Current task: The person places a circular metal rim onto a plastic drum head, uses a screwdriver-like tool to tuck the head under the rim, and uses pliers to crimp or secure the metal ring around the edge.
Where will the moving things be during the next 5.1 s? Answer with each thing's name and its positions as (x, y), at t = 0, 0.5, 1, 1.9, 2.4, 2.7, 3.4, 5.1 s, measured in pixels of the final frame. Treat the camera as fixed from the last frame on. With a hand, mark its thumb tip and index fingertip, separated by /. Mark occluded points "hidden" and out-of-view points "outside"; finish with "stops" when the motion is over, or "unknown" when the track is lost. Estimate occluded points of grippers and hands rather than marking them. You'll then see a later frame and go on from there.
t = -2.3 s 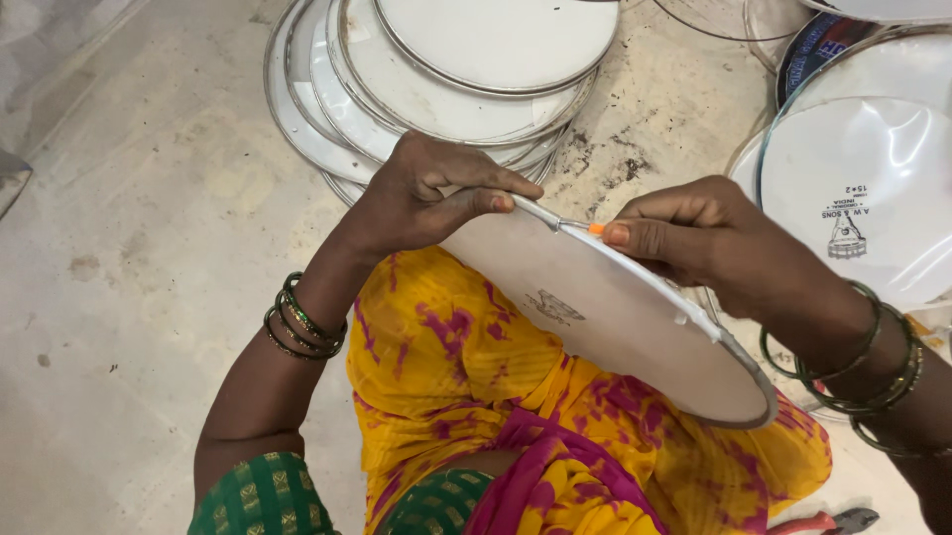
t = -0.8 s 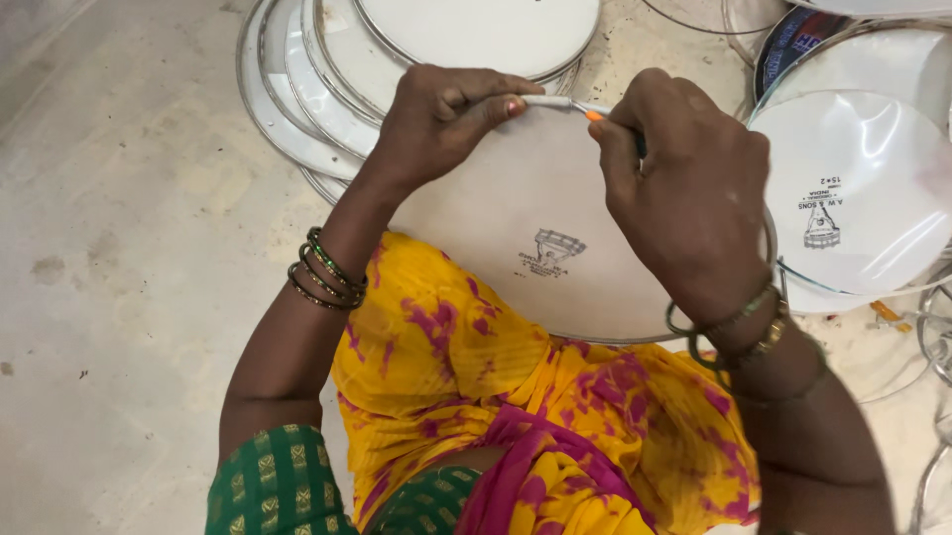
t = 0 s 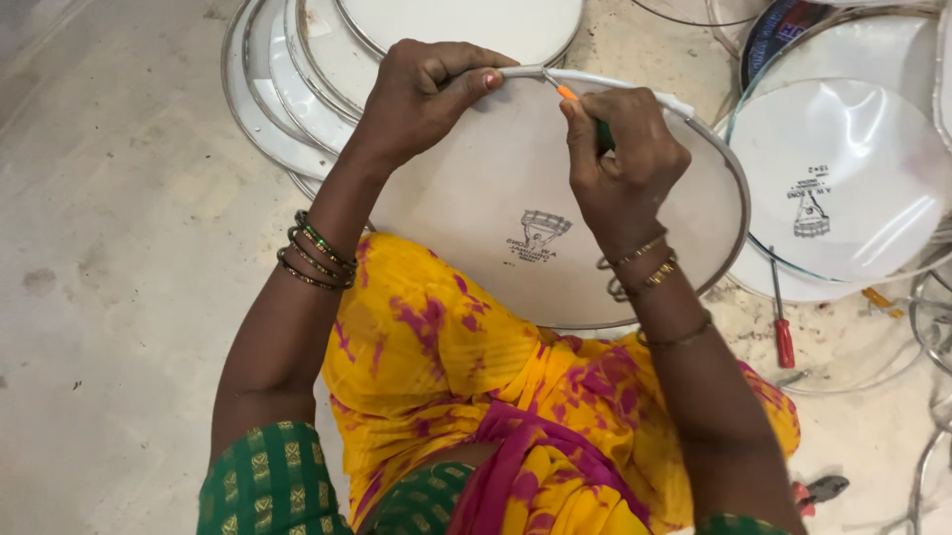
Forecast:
white drum head with metal rim: (550, 201) (571, 234) (565, 251) (544, 203) (537, 193) (534, 190) (554, 233) (616, 126)
orange and green screwdriver: (583, 113) (595, 125) (539, 162) (557, 78) (547, 88) (539, 105) (572, 123) (620, 95)
left hand: (502, 77)/(510, 66) (513, 126)/(528, 114) (485, 156)/(498, 137) (499, 81)/(499, 68) (496, 82)/(497, 68) (493, 82)/(497, 63) (513, 130)/(524, 106) (548, 136)/(544, 121)
right hand: (567, 101)/(584, 108) (587, 130)/(603, 129) (542, 157)/(557, 197) (567, 81)/(572, 68) (567, 101)/(565, 98) (547, 105)/(550, 98) (593, 148)/(596, 126) (615, 64)/(673, 54)

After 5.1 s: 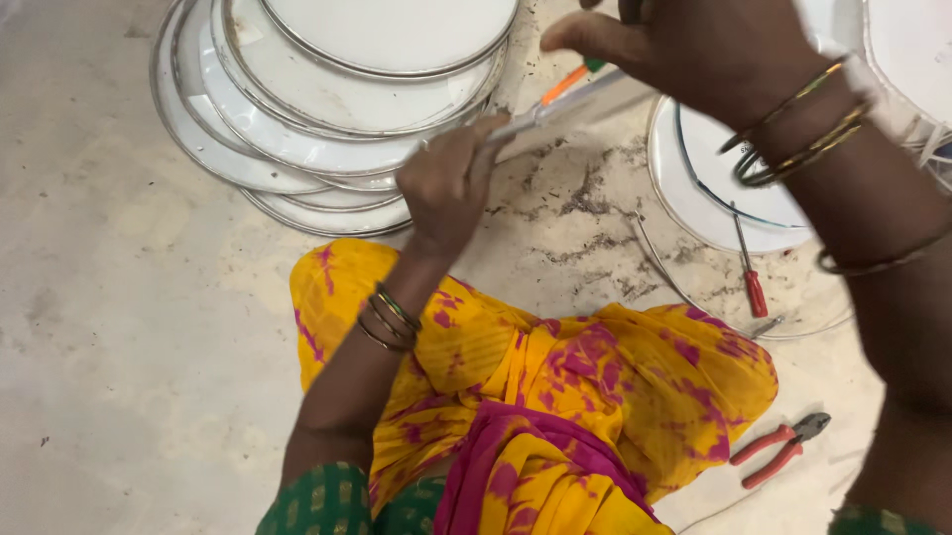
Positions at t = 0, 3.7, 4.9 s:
white drum head with metal rim: (573, 113) (493, 150) (483, 112)
red-handled pliers: (782, 446) (810, 371) (493, 304)
left hand: (503, 130)/(497, 115) (469, 71)/(462, 92) (445, 69)/(445, 69)
right hand: (564, 47)/(622, 30) (834, 386)/(807, 358) (561, 354)/(523, 350)

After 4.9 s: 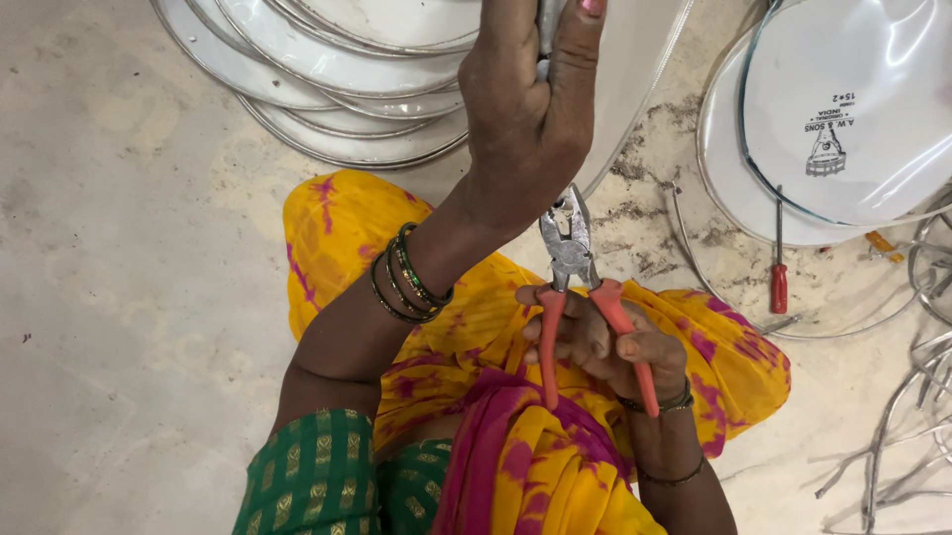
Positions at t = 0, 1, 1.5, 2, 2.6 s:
white drum head with metal rim: (622, 67) hidden hidden hidden (664, 26)
red-handled pliers: (580, 294) (599, 237) (626, 207) (637, 228) (569, 266)
left hand: (589, 4)/(584, 2) (637, 27)/(640, 41) unknown
right hand: (628, 347)/(582, 335) (592, 246)/(579, 227) (620, 215)/(610, 196) (633, 233)/(619, 210) (572, 282)/(518, 230)

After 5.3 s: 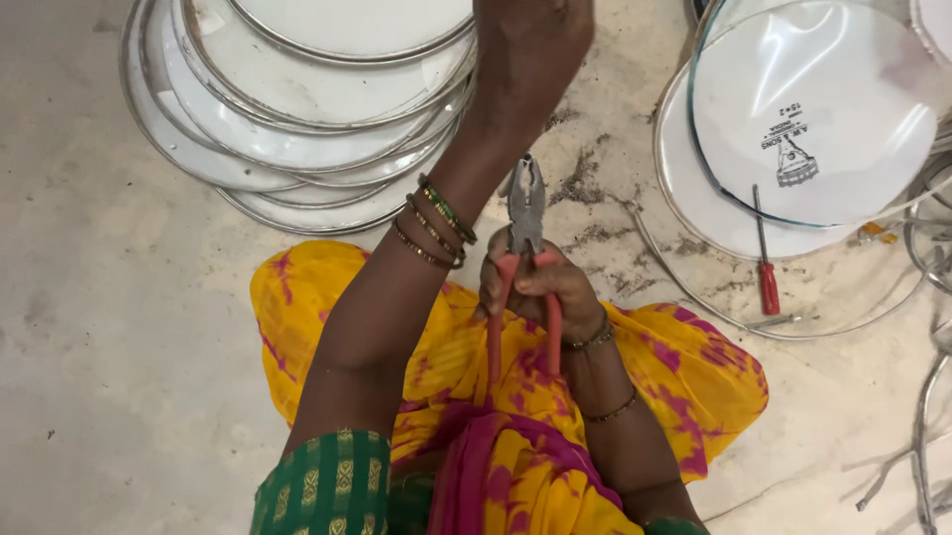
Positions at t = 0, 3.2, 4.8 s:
white drum head with metal rim: hidden (454, 61) (521, 75)
red-handled pliers: (525, 267) (455, 300) (443, 280)
right hand: (522, 287)/(492, 259) (441, 311)/(415, 285) (419, 301)/(420, 296)

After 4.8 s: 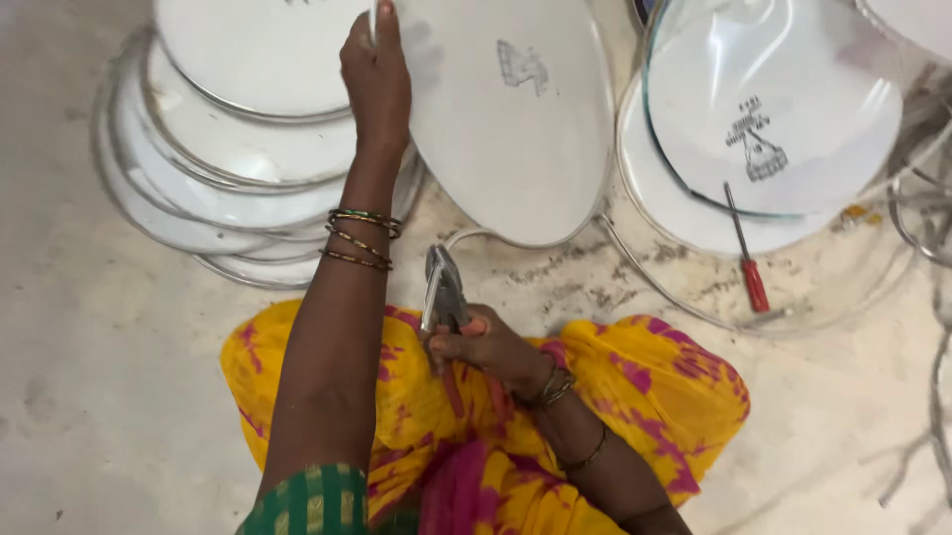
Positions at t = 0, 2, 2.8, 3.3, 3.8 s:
white drum head with metal rim: (509, 104) (497, 81) (526, 128) hidden hidden
red-handled pliers: (454, 320) (489, 309) (498, 285) (512, 304) (488, 293)
left hand: (383, 13)/(379, 18) outside/(449, 23) (521, 50)/(516, 66) unknown
right hand: (432, 344)/(434, 338) (474, 340)/(439, 301) (487, 271)/(468, 282) (493, 320)/(485, 322) (463, 317)/(443, 283)

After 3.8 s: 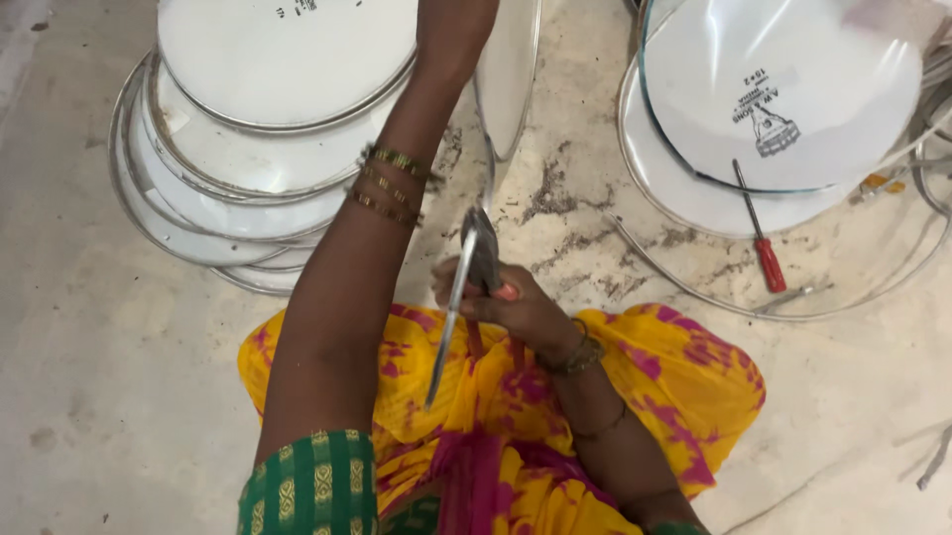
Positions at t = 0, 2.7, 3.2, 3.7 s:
red-handled pliers: (483, 282) (477, 281) (509, 280) (455, 313)
right hand: (459, 308)/(438, 275) (462, 268)/(455, 280) (485, 295)/(481, 305) (431, 340)/(429, 336)

